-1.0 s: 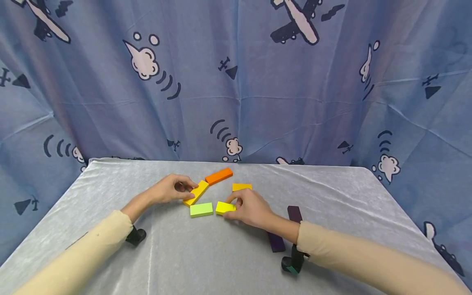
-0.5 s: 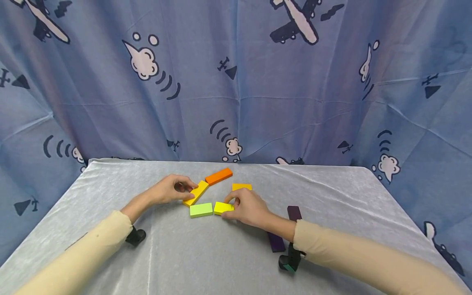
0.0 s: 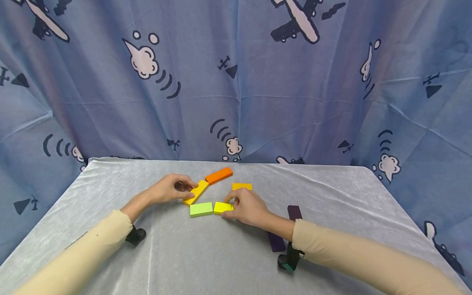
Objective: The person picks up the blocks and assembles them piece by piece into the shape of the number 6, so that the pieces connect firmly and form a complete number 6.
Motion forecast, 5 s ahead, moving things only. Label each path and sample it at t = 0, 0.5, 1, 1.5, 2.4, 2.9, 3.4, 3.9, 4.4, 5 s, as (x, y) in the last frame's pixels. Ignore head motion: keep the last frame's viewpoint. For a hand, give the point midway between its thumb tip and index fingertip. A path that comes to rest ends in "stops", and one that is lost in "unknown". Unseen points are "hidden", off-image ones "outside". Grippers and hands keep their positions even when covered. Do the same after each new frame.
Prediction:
green block: hidden hidden (256, 211) (256, 211) (256, 211) (256, 209) (255, 210) (252, 214) (249, 219) (244, 226)
right hand: (230, 210) (229, 210) (239, 202) (255, 203) (263, 208) (263, 209) (262, 210) (259, 214) (256, 219) (250, 225)

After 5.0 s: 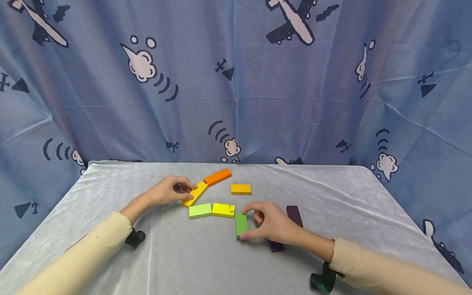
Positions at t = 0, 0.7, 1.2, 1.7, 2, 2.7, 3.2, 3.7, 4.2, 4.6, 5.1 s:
right hand: (249, 225) (243, 230) (241, 229) (240, 228) (240, 228) (244, 224) (259, 216) (270, 214) (271, 203) (266, 191) (260, 185)

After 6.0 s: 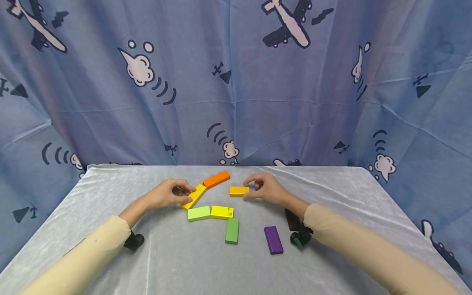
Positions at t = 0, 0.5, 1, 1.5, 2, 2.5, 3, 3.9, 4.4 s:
orange-yellow block: (240, 192) (239, 191) (241, 190) (247, 196) (245, 198) (238, 205) (228, 220) (220, 239) (216, 246)
right hand: (251, 191) (251, 191) (253, 191) (258, 198) (257, 200) (250, 206) (241, 220) (232, 239) (228, 244)

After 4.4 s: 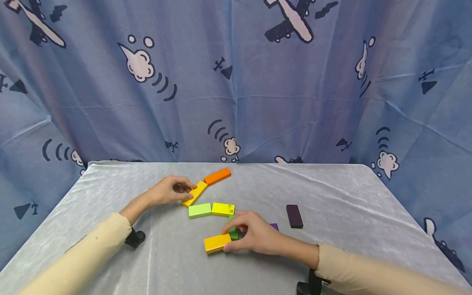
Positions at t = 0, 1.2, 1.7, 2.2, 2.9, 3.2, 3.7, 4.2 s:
right hand: (230, 242) (227, 246) (228, 247) (229, 247) (228, 246) (228, 246) (230, 244) (244, 232)

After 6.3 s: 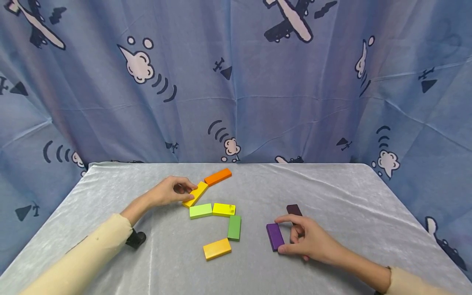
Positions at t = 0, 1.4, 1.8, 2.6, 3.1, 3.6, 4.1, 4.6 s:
purple block: (276, 237) (268, 232) (255, 227) (230, 222) (211, 225) (202, 231) (193, 233) (189, 236)
right hand: (284, 235) (279, 228) (269, 225) (244, 221) (226, 223) (216, 228) (207, 232) (201, 235)

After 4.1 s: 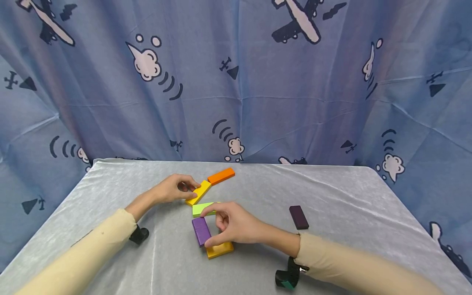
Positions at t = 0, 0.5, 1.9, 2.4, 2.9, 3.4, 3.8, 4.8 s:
purple block: (202, 231) (196, 235) (194, 237) stops
right hand: (211, 231) (205, 234) (202, 236) (202, 235) (200, 235) (201, 235) (201, 236) (204, 227)

